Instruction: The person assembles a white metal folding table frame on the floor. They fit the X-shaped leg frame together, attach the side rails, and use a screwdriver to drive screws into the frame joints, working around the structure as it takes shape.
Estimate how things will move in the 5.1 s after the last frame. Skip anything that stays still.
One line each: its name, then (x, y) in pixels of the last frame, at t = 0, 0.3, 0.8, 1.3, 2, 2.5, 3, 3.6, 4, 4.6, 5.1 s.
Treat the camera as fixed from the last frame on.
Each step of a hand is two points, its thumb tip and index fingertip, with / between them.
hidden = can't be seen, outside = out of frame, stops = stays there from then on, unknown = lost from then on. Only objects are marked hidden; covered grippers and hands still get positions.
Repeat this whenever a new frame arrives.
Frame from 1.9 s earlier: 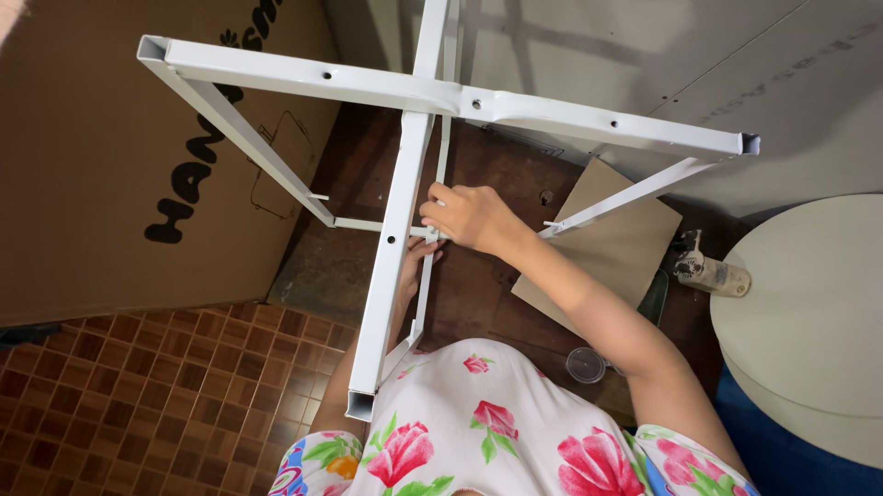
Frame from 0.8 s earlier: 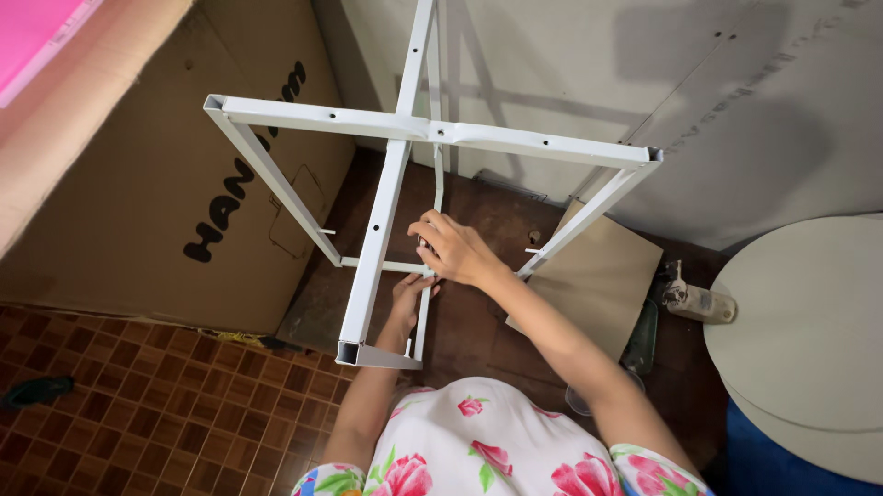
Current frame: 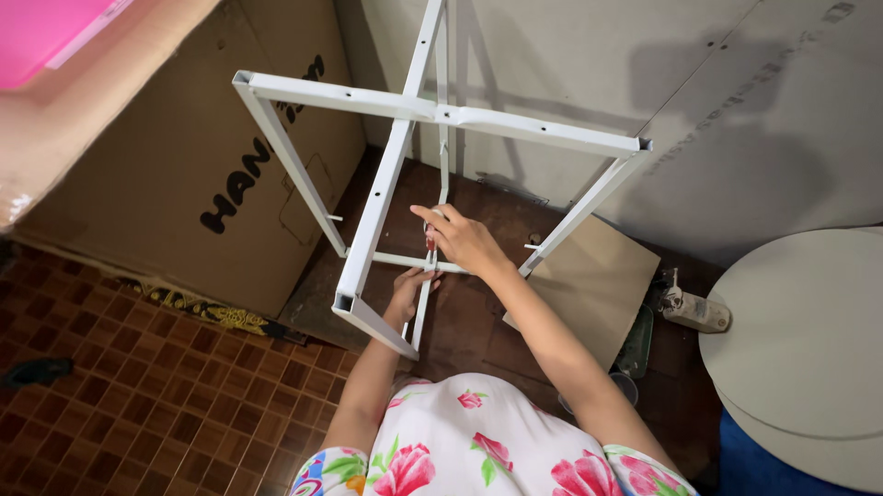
white metal table frame: (425, 124) (419, 109) (422, 101) (426, 101) (420, 104) (453, 133) (453, 128) (441, 126) (433, 145) (436, 148) (435, 138)
right hand: (431, 235)/(416, 210) (427, 235)/(412, 210) (421, 237)/(407, 216) (431, 234)/(416, 212) (422, 236)/(432, 225) (428, 246)/(433, 226) (430, 246)/(425, 225) (433, 229)/(429, 215) (434, 240)/(430, 229) (431, 236)/(412, 220) (435, 236)/(441, 223)

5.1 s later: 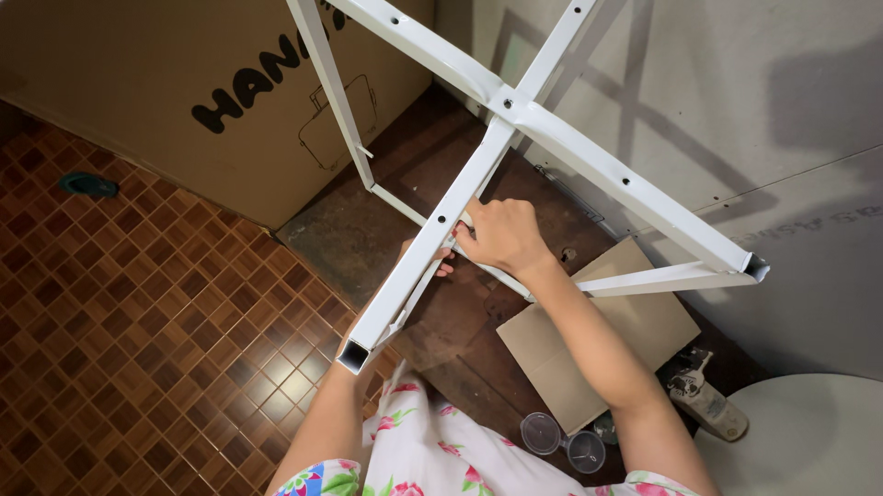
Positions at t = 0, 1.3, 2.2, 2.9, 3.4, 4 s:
white metal table frame: (504, 116) (493, 101) (497, 99) (500, 99) (527, 92) (576, 130)
left hand: (435, 254)/(439, 242) (445, 247)/(442, 237) (445, 245)/(448, 241) (445, 246)/(447, 244) (447, 246)/(452, 236) (453, 249)/(456, 240)
right hand: (458, 226)/(470, 213) (458, 222)/(464, 191) (447, 226)/(469, 210) (442, 219)/(444, 208) (444, 229)/(446, 212) (445, 226)/(455, 204)

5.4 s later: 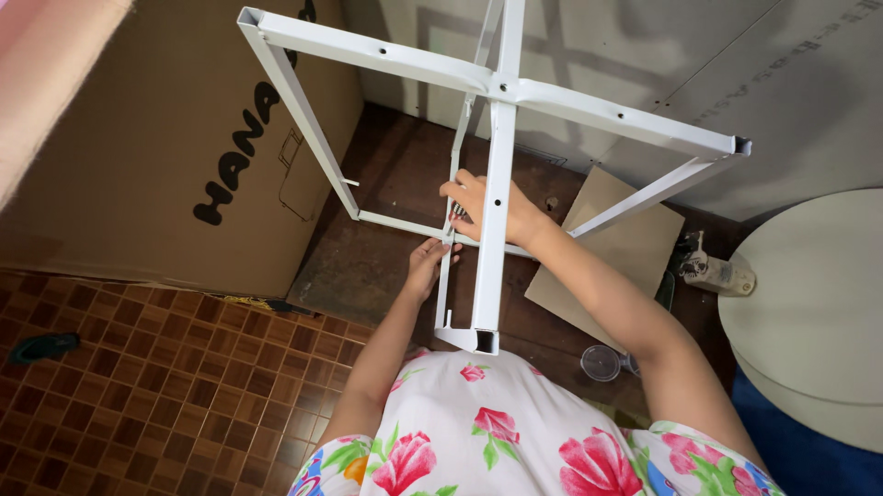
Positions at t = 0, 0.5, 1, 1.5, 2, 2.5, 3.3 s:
white metal table frame: (502, 101) (480, 105) (474, 123) (462, 130) (459, 127) (448, 133) (452, 132)
small screwdriver: (455, 211) (456, 207) hidden hidden hidden hidden (476, 214)
left hand: (447, 244)/(451, 237) (445, 246)/(449, 240) (463, 241)/(451, 224) (463, 231)/(461, 206) (455, 234)/(450, 208) (438, 246)/(438, 246) (445, 246)/(447, 237)
right hand: (455, 220)/(450, 195) (449, 217)/(465, 198) (433, 210)/(477, 221) (463, 215)/(464, 211) (463, 211)/(463, 210) (455, 218)/(451, 191) (467, 217)/(464, 196)

